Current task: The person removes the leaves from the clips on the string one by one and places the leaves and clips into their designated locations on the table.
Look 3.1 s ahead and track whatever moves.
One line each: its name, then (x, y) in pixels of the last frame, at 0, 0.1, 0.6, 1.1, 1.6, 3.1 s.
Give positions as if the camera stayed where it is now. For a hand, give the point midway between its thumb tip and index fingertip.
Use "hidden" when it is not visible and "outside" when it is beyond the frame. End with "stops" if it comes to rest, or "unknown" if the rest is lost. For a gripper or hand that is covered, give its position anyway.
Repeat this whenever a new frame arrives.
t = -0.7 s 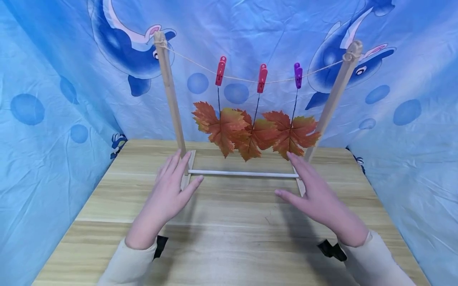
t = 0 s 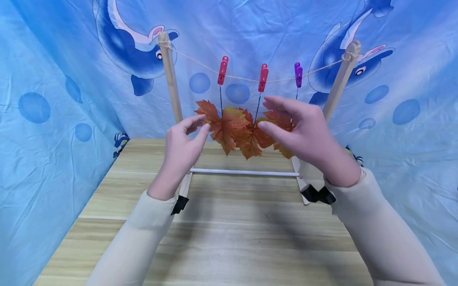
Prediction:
left hand: (203, 120) (204, 114) (209, 95) (214, 88) (219, 86) (221, 94)
right hand: (259, 112) (256, 104) (243, 72) (230, 51) (221, 55) (222, 53)

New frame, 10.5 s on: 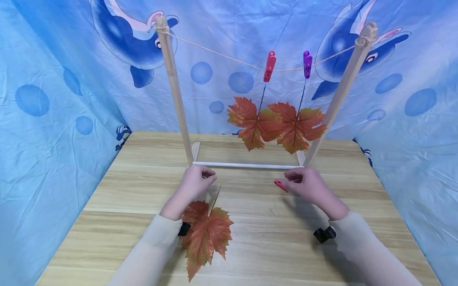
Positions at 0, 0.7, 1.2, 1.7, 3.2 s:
orange maple leaf: (255, 122) (255, 122) (255, 122) (255, 122) (265, 127)
left hand: (212, 177) (222, 153) (231, 136) (242, 114) (265, 92)
right hand: (281, 180) (282, 149) (282, 122) (283, 77) (267, 58)

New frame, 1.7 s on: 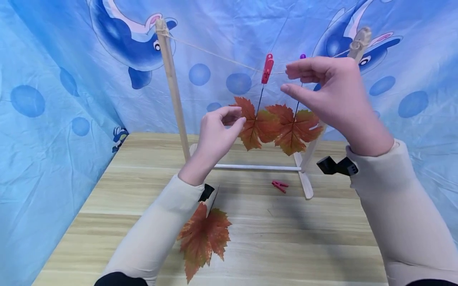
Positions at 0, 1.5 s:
left hand: (240, 115) (263, 94)
right hand: (281, 79) (265, 61)

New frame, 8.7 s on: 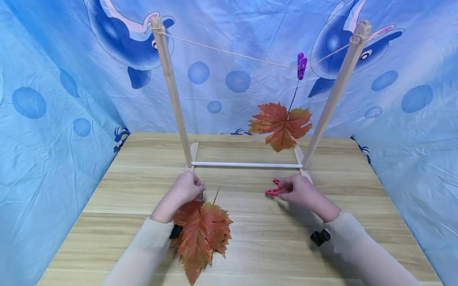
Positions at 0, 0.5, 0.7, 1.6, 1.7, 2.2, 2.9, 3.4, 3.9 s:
left hand: (198, 191) (199, 193) (199, 194) (197, 193) (197, 190) (208, 174) (222, 158) (237, 141) (254, 129)
right hand: (276, 195) (280, 200) (281, 200) (281, 197) (281, 193) (282, 175) (291, 154) (296, 135) (308, 105)

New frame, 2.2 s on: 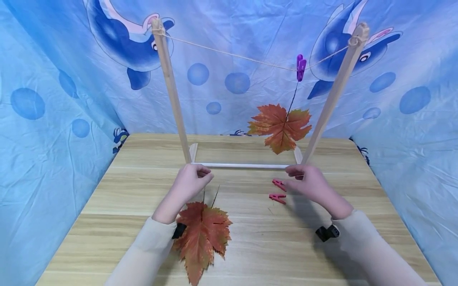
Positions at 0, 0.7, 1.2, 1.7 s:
left hand: (208, 176) (222, 160) (237, 144) (254, 131)
right hand: (282, 177) (290, 157) (296, 138) (308, 108)

